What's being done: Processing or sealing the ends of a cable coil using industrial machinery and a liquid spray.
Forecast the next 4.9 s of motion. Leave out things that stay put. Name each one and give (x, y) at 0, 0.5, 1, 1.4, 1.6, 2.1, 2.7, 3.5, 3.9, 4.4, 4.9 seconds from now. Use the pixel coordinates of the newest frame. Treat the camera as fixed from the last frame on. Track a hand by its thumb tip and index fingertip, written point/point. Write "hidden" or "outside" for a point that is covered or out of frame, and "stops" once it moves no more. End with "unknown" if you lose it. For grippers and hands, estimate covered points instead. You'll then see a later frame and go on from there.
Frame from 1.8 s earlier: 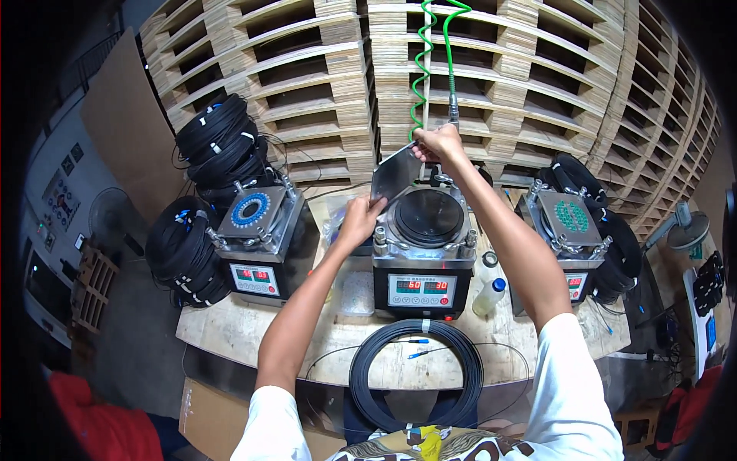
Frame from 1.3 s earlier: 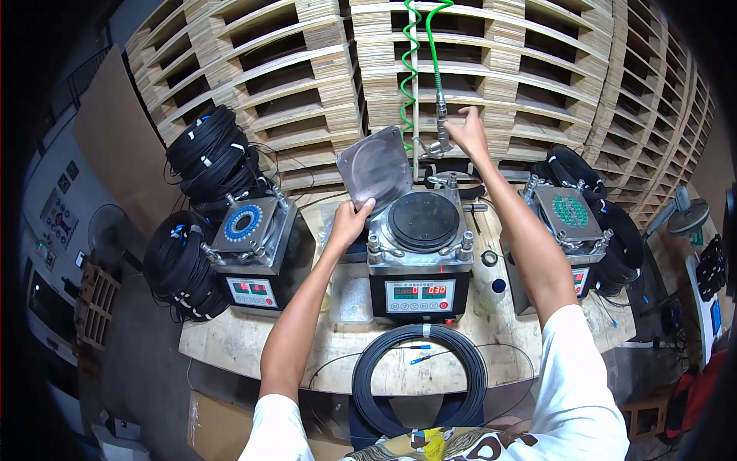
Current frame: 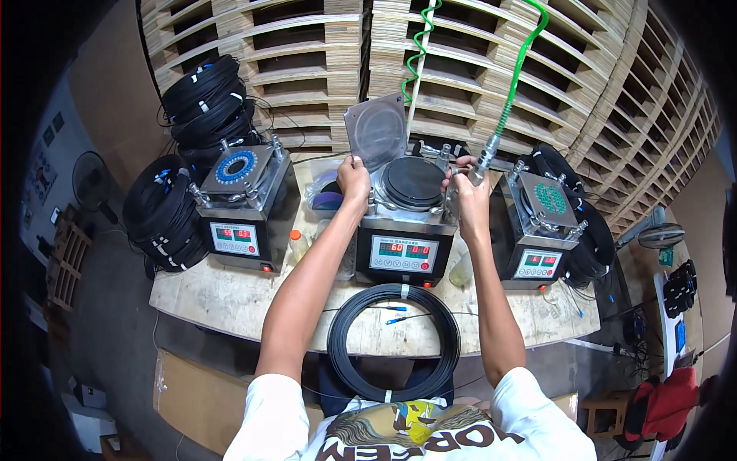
metal spray gun on green hose: (463, 181) (434, 185) (464, 176) (428, 168) (406, 145) (425, 130) (476, 161) (499, 182) (510, 182) (447, 167) (468, 159)
round black polishing pad: (413, 179) (413, 179) (413, 179) (413, 179) (413, 179) (413, 179) (413, 179) (423, 183) (419, 182) (398, 143) (388, 146)
left hand: (356, 157)/(359, 158) (362, 166)/(365, 160) (362, 166)/(363, 158) (361, 169)/(360, 160) (364, 170)/(364, 160) (361, 169)/(363, 164) (361, 166)/(362, 165) (428, 196)/(442, 182) (418, 184)/(439, 169) (393, 157)/(391, 144) (385, 154)/(378, 131)
right hand: (458, 174)/(459, 164) (420, 181)/(426, 170) (453, 168)/(460, 157) (417, 165)/(424, 150) (398, 143)/(405, 128) (417, 125)/(422, 109) (466, 152)/(471, 136) (484, 177)/(489, 160) (491, 176)/(495, 160) (436, 160)/(444, 146) (457, 151)/(460, 133)

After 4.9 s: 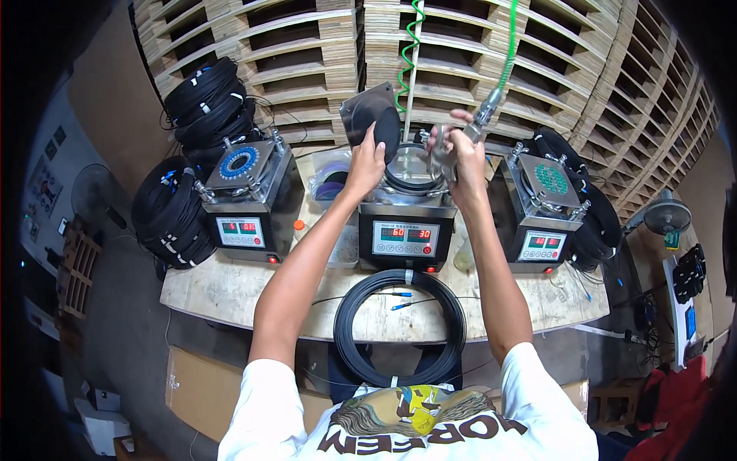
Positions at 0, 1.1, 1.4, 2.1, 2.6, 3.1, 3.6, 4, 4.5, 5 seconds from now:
metal spray gun on green hose: (461, 138) (482, 112) (446, 91) (439, 97) stops
round black polishing pad: (387, 134) (421, 163) stops
clear bottle with blue cap: (464, 257) (464, 257) (464, 257) (464, 257) (489, 225) (446, 156) (422, 135) (411, 154) (463, 152) (481, 249)
left hand: (384, 142)/(376, 120) (405, 157)/(406, 153) (349, 149)/(338, 145) (359, 152)/(361, 157) (363, 150)/(360, 148) (361, 148)/(360, 146) (365, 148)/(364, 152) (362, 149)/(361, 154) stops
right hand: (452, 133)/(455, 117) (465, 103)/(459, 97) (433, 86)/(448, 93) (485, 220)/(477, 206) (480, 235)/(495, 219) (460, 176)/(449, 147) (439, 145)/(430, 130) (432, 162)/(420, 146) (469, 163)/(471, 143) (470, 253)/(488, 236)

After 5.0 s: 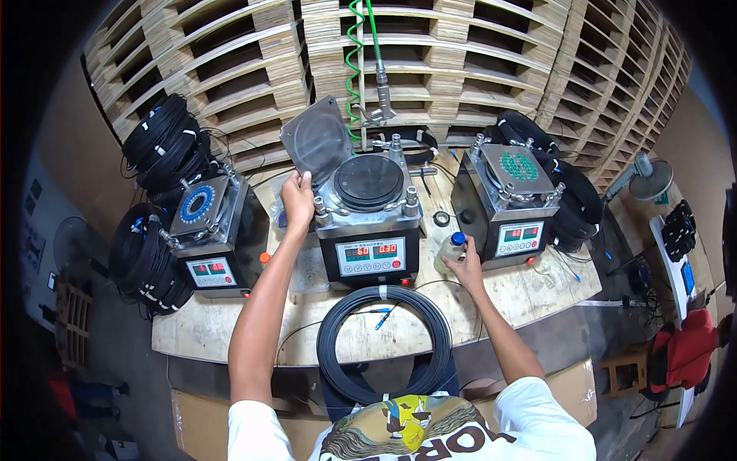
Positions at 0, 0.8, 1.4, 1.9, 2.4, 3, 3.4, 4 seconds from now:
square metal polishing fixture plate: (317, 138) (327, 149) (358, 158) (363, 171) (360, 176) stops
left hand: (307, 174)/(307, 174) (316, 178)/(313, 173) (324, 165)/(316, 146) (328, 170)/(323, 157) (305, 194)/(303, 186) (343, 323)/(335, 297) stops
right hand: (442, 258)/(458, 237) (336, 103)/(340, 122) (394, 152)/(397, 131) (395, 174)/(399, 159) (417, 190)/(414, 184) (429, 289)/(430, 288) (418, 288)/(421, 288) (413, 312)/(416, 295)

